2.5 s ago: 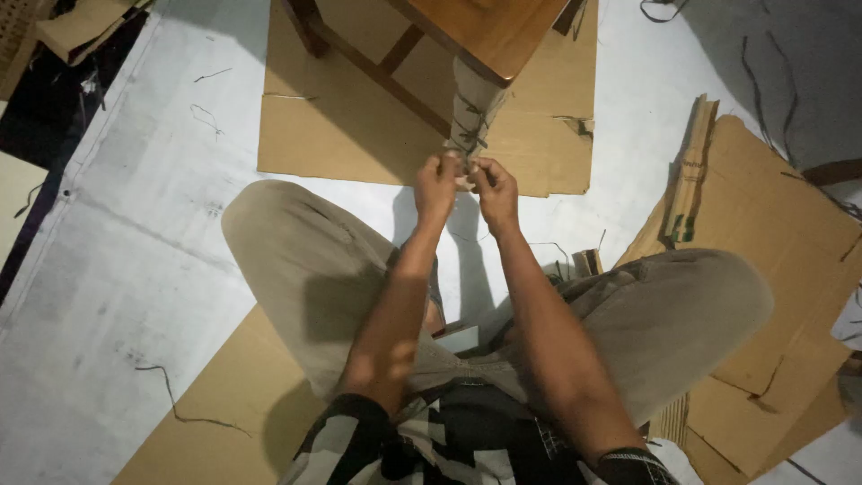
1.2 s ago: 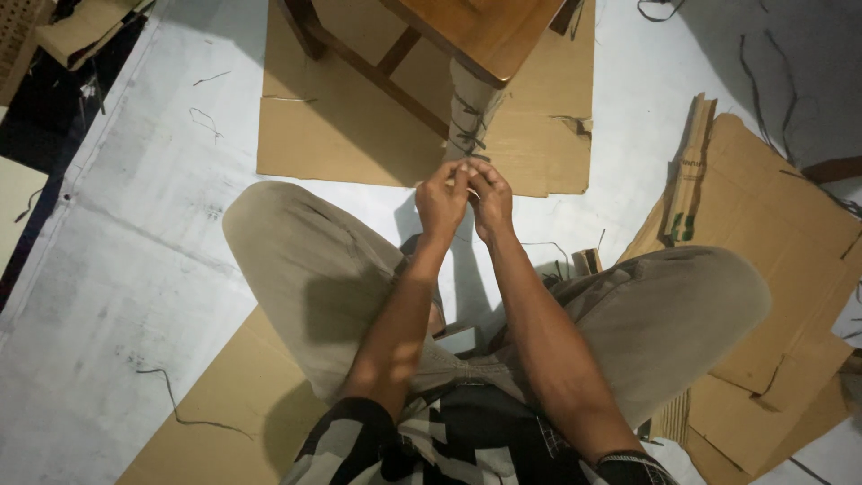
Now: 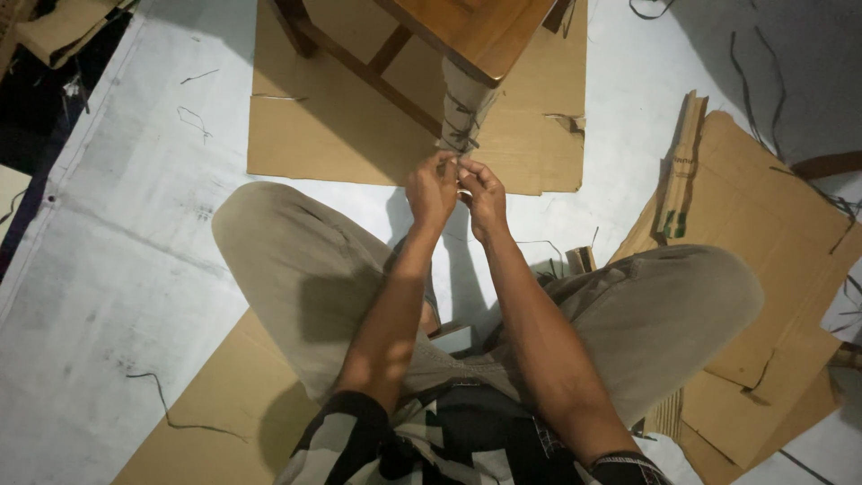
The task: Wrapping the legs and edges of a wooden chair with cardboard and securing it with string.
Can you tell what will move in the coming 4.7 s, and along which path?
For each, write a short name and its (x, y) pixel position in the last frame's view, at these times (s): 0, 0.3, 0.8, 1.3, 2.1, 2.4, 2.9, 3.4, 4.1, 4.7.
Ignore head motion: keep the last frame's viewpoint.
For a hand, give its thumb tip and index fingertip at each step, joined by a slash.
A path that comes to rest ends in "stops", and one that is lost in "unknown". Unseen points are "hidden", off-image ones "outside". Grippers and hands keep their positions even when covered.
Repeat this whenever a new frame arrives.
dark string: hidden hidden hidden hidden hidden hidden hidden (559, 269) (538, 235) (504, 226)
left hand: (453, 165)/(455, 159) (453, 153)/(449, 159) (449, 152)/(449, 166) (460, 156)/(458, 153) (462, 194)/(467, 170) (470, 213)/(474, 204) (492, 228)/(493, 224) (509, 246)/(508, 242) (531, 258)/(528, 248) (502, 215)/(512, 222)
right hand: (460, 172)/(460, 161) (462, 173)/(465, 170) (466, 178)/(468, 182) (462, 186)/(462, 186) (458, 205)/(457, 203) (467, 217)/(466, 219) (495, 241)/(494, 237) (566, 267)/(567, 267) (538, 235)/(539, 232) (522, 229)/(519, 233)

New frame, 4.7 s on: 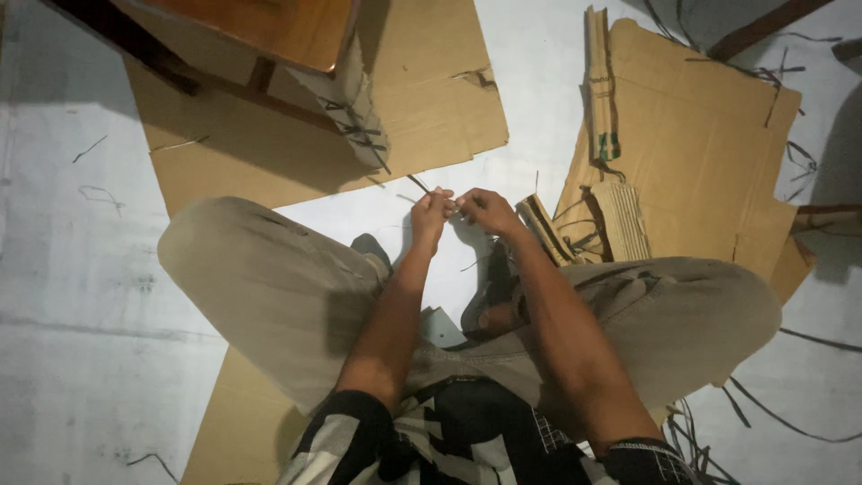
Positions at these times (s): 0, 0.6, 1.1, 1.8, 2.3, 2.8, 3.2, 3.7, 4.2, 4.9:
dark string: (444, 202) (422, 183) (400, 136) (373, 152) (369, 150) (378, 156) (387, 178) (385, 191) (387, 184) (381, 184)
left hand: (440, 191)/(452, 196) (395, 188)/(400, 185) (362, 183)/(368, 181) (353, 159)/(353, 165) (353, 158)/(352, 164) (347, 177)/(348, 186) (368, 187)/(370, 185) (384, 184)/(381, 182) (389, 184)/(382, 181) (379, 189)/(376, 182)
right hand: (461, 200)/(461, 205) (458, 180)/(457, 182) (418, 136)/(415, 135) (379, 133)/(374, 124) (377, 130)/(377, 127) (394, 136)/(392, 135) (396, 175)/(395, 176) (390, 198)/(388, 201) (397, 189)/(396, 187) (390, 198)/(381, 187)

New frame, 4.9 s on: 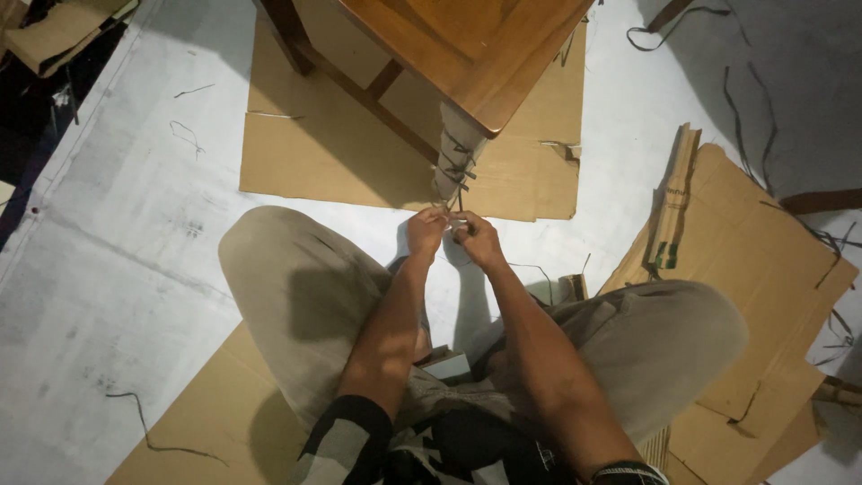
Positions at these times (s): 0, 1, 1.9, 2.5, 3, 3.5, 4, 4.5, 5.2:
left hand: (443, 218)/(443, 210) (436, 203)/(437, 204) (437, 217)/(441, 207) (428, 211)/(429, 214) (424, 205)/(423, 216) (433, 213)/(441, 210) (443, 212)/(443, 212) (440, 202)/(436, 207) (445, 200)/(442, 207)
right hand: (456, 232)/(451, 219) (449, 218)/(446, 214) (451, 220)/(453, 217) (473, 207)/(472, 202) (474, 205)/(469, 199) (453, 212)/(451, 203) (447, 214)/(447, 208) (446, 211)/(445, 207) (454, 210)/(455, 206)

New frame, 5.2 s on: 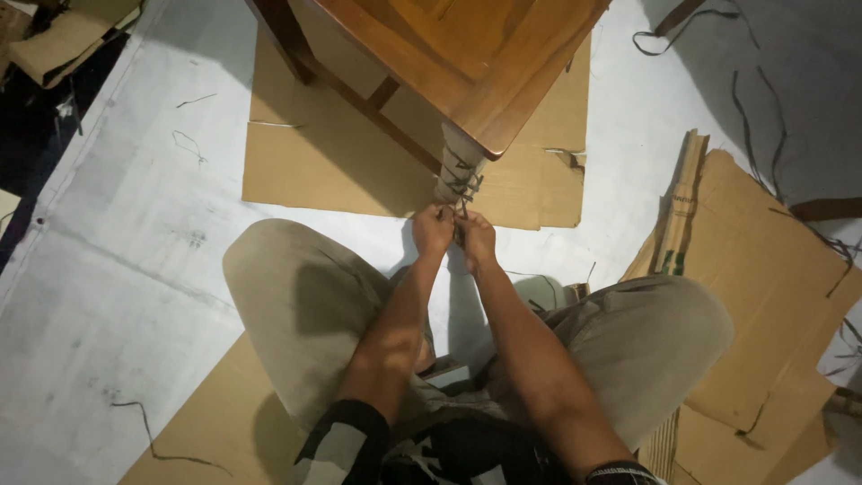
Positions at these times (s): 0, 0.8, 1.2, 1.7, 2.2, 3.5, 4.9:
wooden chair: (453, 57) (453, 57) (453, 57) (453, 57) (453, 57) (443, 21) outside
dark string: (455, 213) (452, 213) (452, 212) (450, 212) (451, 216) (449, 238) hidden
large flat cardboard sheet: (415, 121) (415, 121) (415, 121) (415, 121) (415, 121) (415, 121) (453, 138)
left hand: (448, 208)/(445, 214) (448, 212)/(447, 210) (441, 206)/(433, 209) (442, 207)/(440, 210) (442, 203)/(440, 209) (440, 120)/(442, 84) outside
right hand: (458, 218)/(458, 214) (453, 221)/(451, 211) (466, 219)/(461, 219) (460, 223)/(461, 226) (473, 224)/(474, 223) (531, 112)/(578, 75) (570, 112)/(654, 64)

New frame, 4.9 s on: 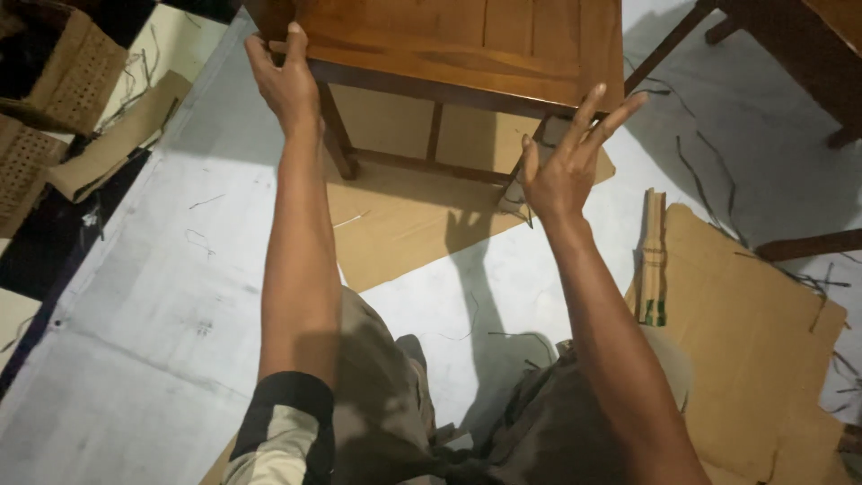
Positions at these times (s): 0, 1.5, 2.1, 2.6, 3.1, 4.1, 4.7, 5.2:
wooden chair: (451, 47) (423, 45) (416, 57) stops
folded cardboard strip: (653, 256) (653, 256) (653, 256) (653, 256) (653, 256) (567, 215) (512, 260) (463, 224)
large flat cardboard sheet: (438, 168) (395, 176) stops
left hand: (293, 32)/(284, 36) (326, 115)/(305, 117) (475, 229)/(473, 229) (526, 302)/(524, 300) (541, 322)/(539, 321) (497, 291)/(497, 289) (462, 232)/(467, 243) (437, 211)/(433, 219)
right hand: (539, 138)/(601, 93) (578, 103)/(631, 41) (502, 216)/(499, 201) (568, 300)/(568, 291) (628, 301)/(634, 299) (572, 262)/(576, 250) (566, 277)/(554, 268) (552, 223)/(559, 214)

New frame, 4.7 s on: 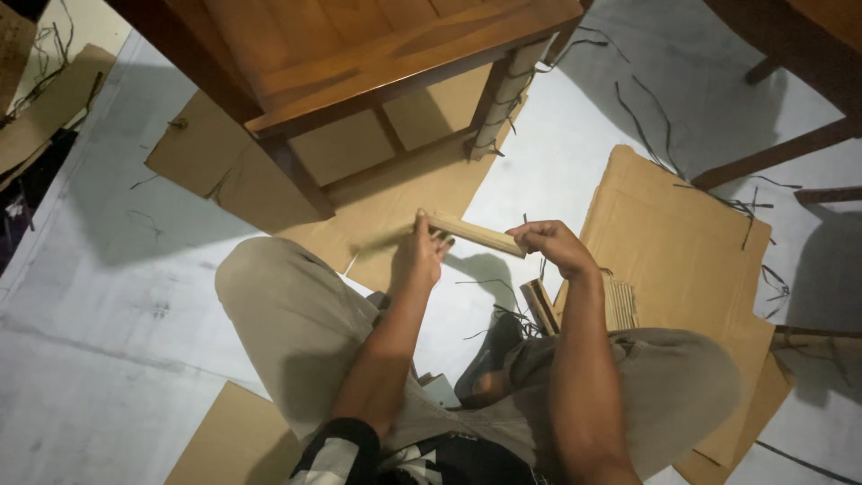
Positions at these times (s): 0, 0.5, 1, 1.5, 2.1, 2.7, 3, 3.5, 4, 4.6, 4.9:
folded cardboard strip: (471, 233) (423, 208) (398, 175) (396, 173) (396, 177) (395, 172) (396, 170) (397, 165) (396, 167) (385, 175) (383, 171)
left hand: (417, 209)/(426, 221) (393, 194)/(391, 204) (370, 168)/(365, 196) (371, 168)/(363, 191) (384, 184)/(378, 181) (375, 158)/(364, 180) (371, 179)/(361, 183) (365, 158)/(360, 176) (361, 163)/(362, 175) (361, 183)/(351, 193) (360, 171)/(355, 182)
right hand: (523, 241)/(511, 235) (505, 191)/(511, 183) (439, 173)/(454, 164) (424, 151)/(435, 156) (428, 154)/(433, 158) (428, 149)/(430, 153) (429, 144)/(431, 150) (430, 141)/(433, 150) (431, 149)/(431, 155) (415, 148)/(417, 157) (410, 145)/(406, 163)

